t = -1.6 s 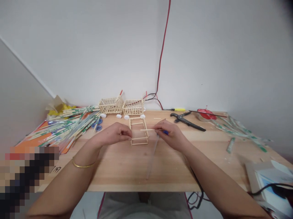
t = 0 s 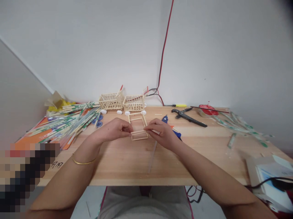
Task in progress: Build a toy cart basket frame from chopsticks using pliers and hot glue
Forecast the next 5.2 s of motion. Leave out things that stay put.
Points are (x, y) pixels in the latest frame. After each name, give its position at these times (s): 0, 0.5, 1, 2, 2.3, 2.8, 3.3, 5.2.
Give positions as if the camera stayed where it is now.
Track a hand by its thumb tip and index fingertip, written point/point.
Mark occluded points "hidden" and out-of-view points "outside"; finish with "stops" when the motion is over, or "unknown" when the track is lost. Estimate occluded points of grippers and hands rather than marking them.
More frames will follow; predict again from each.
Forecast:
short chopstick piece: (141, 131) (142, 130) (142, 129) (142, 130) (143, 130) (143, 130) (154, 129) (147, 117)
black cutting pliers: (187, 116) (187, 116) (187, 116) (187, 116) (187, 116) (187, 116) (187, 116) (156, 129)
left hand: (131, 135)/(132, 135) (131, 134)/(131, 135) (131, 133)/(129, 136) (131, 134)/(132, 135) (131, 133)/(132, 136) (131, 134)/(132, 135) (149, 132)/(149, 131) (147, 118)/(151, 123)
right hand: (149, 131)/(144, 130) (150, 129)/(146, 127) (153, 130)/(149, 128) (153, 130)/(150, 129) (154, 130)/(150, 128) (154, 130)/(150, 127) (153, 132)/(154, 121) (147, 144)/(144, 130)

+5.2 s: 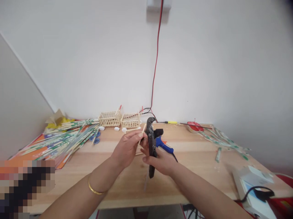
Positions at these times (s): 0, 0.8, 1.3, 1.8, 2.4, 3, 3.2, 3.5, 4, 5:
short chopstick piece: (142, 133) (144, 137) (143, 138) (143, 139) (148, 141) (164, 132) (161, 130) (146, 128) (135, 136) (142, 142)
black cutting pliers: (151, 145) (150, 143) (148, 145) (149, 145) (154, 148) (170, 138) (173, 137) (179, 135) stops
left hand: (143, 134)/(146, 138) (141, 140)/(144, 144) (141, 142)/(144, 146) (142, 142)/(143, 146) (145, 144)/(145, 151) (163, 132)/(162, 139) (165, 130)/(163, 137) (149, 129)/(152, 126) (138, 136)/(137, 132) (136, 146)/(137, 148)
right hand: (143, 158)/(141, 145) (159, 156)/(150, 139) (158, 155)/(150, 141) (159, 154)/(151, 143) (155, 158)/(160, 154) (168, 147)/(172, 149) (170, 145)/(173, 149) (175, 141)/(184, 145) (165, 134)/(164, 131) (150, 139)/(148, 139)

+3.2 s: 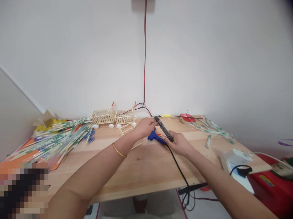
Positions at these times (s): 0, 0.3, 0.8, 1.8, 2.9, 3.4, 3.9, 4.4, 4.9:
short chopstick piece: (154, 123) (139, 122) (129, 131) (136, 136) (135, 138) (133, 139) (133, 140) (139, 147) (137, 146)
black cutting pliers: (164, 129) (171, 127) stops
blue hot glue gun: (155, 136) (155, 136) (155, 136) (155, 136) (155, 136) (155, 136) (155, 136) (155, 133) (157, 128)
left hand: (157, 123)/(156, 130) (142, 123)/(145, 120) (132, 131)/(131, 127) (130, 141)/(131, 142) (127, 142)/(128, 145) (129, 141)/(128, 140) (132, 139)/(132, 139) (130, 154)/(135, 153) (131, 154)/(135, 153)
right hand: (163, 137)/(167, 140) (168, 133)/(177, 136) (158, 127)/(157, 124) (144, 132)/(142, 133) (144, 135)/(141, 135) (141, 136)/(139, 137) (149, 128)/(147, 128) (158, 139)/(160, 133) (159, 135)/(159, 134)

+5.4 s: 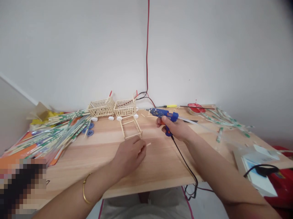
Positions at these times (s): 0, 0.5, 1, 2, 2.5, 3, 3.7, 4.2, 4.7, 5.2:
short chopstick piece: (146, 145) (134, 128) (128, 124) (119, 130) (125, 131) (125, 131) (126, 131) (126, 131) (119, 121) (136, 127)
blue hot glue gun: (165, 116) (164, 126) (161, 128) (160, 128) (168, 124) (148, 134) (149, 134) (155, 141) (167, 129) (166, 131)
left hand: (143, 147)/(143, 148) (131, 131)/(134, 130) (127, 126)/(128, 127) (121, 138)/(120, 135) (130, 136)/(127, 138) (129, 136)/(128, 139) (130, 137)/(128, 139) (129, 137)/(127, 139) (118, 124)/(124, 123) (130, 130)/(133, 128)
right hand: (162, 117)/(159, 124) (164, 132)/(163, 138) (159, 133)/(160, 136) (158, 133)/(157, 133) (164, 127)/(168, 136) (144, 139)/(147, 141) (145, 140)/(148, 142) (156, 151)/(160, 147) (170, 137)/(171, 130) (143, 125)/(141, 125)

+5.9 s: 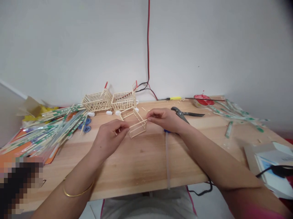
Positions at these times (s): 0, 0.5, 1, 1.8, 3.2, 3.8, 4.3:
left hand: (127, 129)/(129, 129) (127, 130)/(130, 131) (127, 130)/(129, 131) (125, 131)/(128, 130) (127, 129)/(130, 130) (124, 132)/(129, 128) (120, 120)/(119, 123)
right hand: (148, 119)/(147, 120) (148, 121)/(147, 122) (149, 120)/(146, 122) (152, 118)/(147, 119) (151, 123)/(147, 122) (151, 127)/(146, 119) (159, 109)/(159, 112)

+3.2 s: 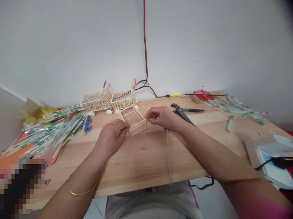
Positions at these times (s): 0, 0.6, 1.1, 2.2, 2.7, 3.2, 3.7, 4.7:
short chopstick piece: (138, 124) (140, 124) (141, 124) (141, 124) (141, 124) (140, 125) (143, 116) (148, 113)
left hand: (127, 128)/(130, 129) (125, 131)/(130, 126) (120, 119)/(119, 122) (107, 113)/(111, 122) (122, 119)/(117, 108) (123, 119)/(121, 110) (119, 119)/(118, 111) (109, 111)/(108, 114)
right hand: (151, 120)/(147, 120) (152, 125)/(146, 116) (159, 106)/(159, 109) (157, 103)/(154, 103) (152, 108)/(152, 106) (152, 111)/(151, 110) (149, 121)/(149, 122) (149, 119)/(150, 121)

